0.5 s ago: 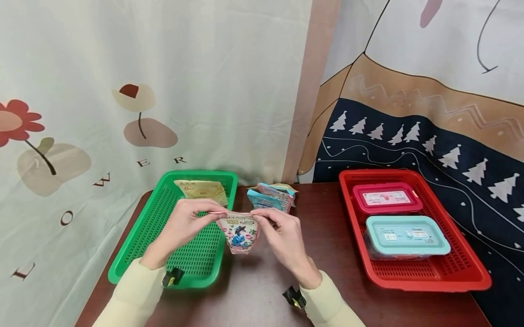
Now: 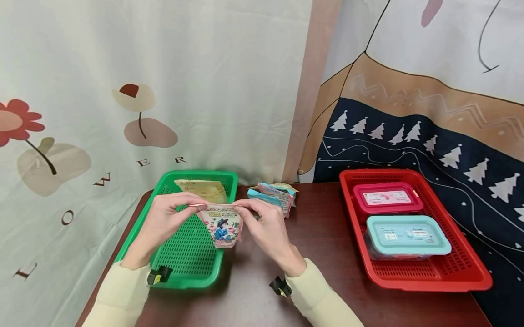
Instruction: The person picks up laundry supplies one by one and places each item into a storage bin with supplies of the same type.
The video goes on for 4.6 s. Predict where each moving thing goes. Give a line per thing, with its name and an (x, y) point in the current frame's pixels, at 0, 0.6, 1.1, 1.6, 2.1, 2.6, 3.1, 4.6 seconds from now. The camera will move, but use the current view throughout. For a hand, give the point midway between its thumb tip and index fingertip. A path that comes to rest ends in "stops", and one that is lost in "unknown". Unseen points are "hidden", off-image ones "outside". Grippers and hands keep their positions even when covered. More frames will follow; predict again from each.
pink laundry pouch with cartoon print: (222, 226) (205, 220) (203, 214) (206, 209) stops
left hand: (197, 208) (179, 202) (176, 197) (180, 196) (181, 194) (182, 198) (184, 200) (228, 204)
right hand: (224, 208) (206, 201) (201, 194) (203, 192) (203, 191) (204, 196) (210, 196) (273, 202)

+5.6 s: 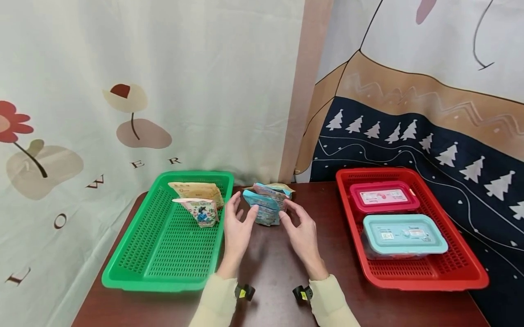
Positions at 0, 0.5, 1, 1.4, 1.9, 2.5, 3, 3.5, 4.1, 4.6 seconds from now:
blue laundry pouch: (264, 209) (264, 208) (263, 213) (266, 218) (270, 234) (273, 238) (270, 239) (259, 239) (230, 231) (201, 222)
left hand: (240, 198) (242, 195) (244, 205) (249, 213) (253, 222) (255, 227) (250, 229) (235, 227) (202, 218) (170, 207)
right hand: (275, 206) (267, 203) (267, 207) (272, 211) (276, 219) (281, 226) (279, 228) (267, 228) (236, 217) (203, 206)

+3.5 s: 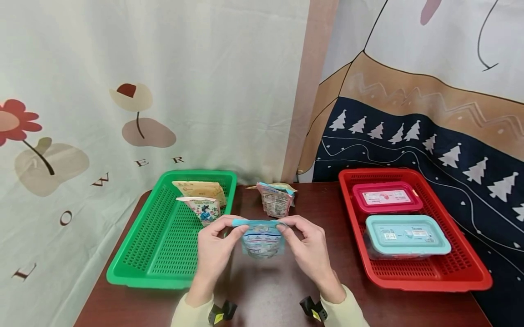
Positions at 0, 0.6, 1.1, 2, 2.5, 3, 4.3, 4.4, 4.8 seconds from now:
blue laundry pouch: (262, 238) (234, 229) (205, 220) (193, 220) (198, 221) stops
left hand: (238, 226) (206, 216) (174, 205) (164, 208) (170, 210) (171, 212) (167, 209) (167, 209) (172, 210)
right hand: (270, 227) (239, 215) (207, 204) (189, 206) (195, 210) (196, 213) (208, 214) (212, 214) (234, 214)

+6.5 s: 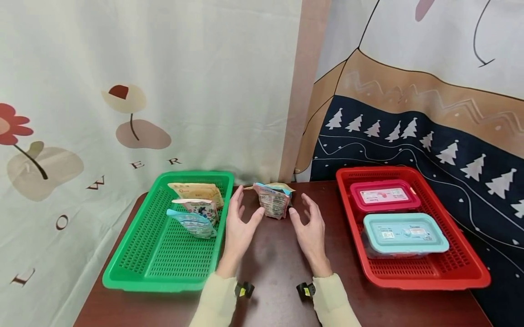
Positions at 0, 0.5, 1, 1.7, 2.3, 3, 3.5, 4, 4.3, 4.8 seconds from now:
pink laundry pouch with printed text: (273, 202) (273, 202) (272, 202) (270, 211) (270, 224) (273, 242) (273, 243) (262, 240) (248, 237) (213, 230)
left hand: (244, 196) (249, 188) (252, 191) (248, 208) (250, 221) (251, 231) (250, 231) (240, 227) (224, 223) (184, 214)
right hand: (290, 201) (283, 198) (277, 200) (277, 206) (279, 216) (282, 227) (282, 228) (272, 228) (259, 224) (223, 218)

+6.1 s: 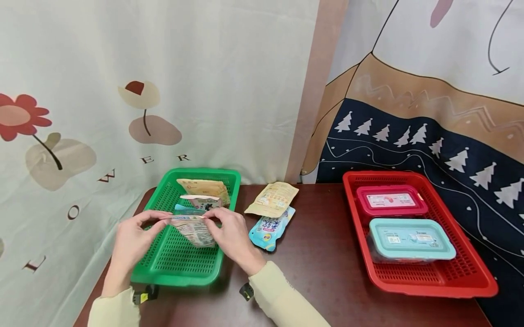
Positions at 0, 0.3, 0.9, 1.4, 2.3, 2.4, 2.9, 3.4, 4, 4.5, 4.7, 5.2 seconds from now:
left hand: (161, 217) (163, 217) (167, 222) (168, 219) (223, 227) (234, 232) (255, 238) (253, 237) (253, 243) (250, 245) (249, 244) (253, 239)
right hand: (194, 219) (196, 221) (199, 225) (218, 220) (273, 213) (276, 215) (287, 223) (273, 237) (262, 239) (261, 241) (263, 243) (271, 238)

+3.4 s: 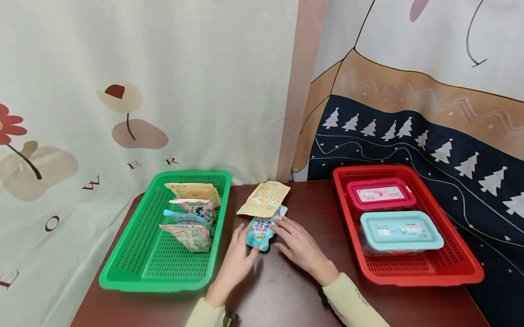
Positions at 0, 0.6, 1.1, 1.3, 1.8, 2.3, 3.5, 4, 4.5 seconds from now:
blue laundry pouch: (264, 229) (261, 228) (260, 228) (261, 228) (268, 229) (274, 225) (281, 238) (279, 246) (276, 247)
left hand: (246, 238) (246, 244) (243, 246) (242, 246) (245, 240) (253, 230) (262, 234) (261, 235) (257, 236)
right hand: (266, 237) (255, 240) (254, 241) (256, 243) (264, 239) (277, 229) (285, 232) (284, 235) (280, 236)

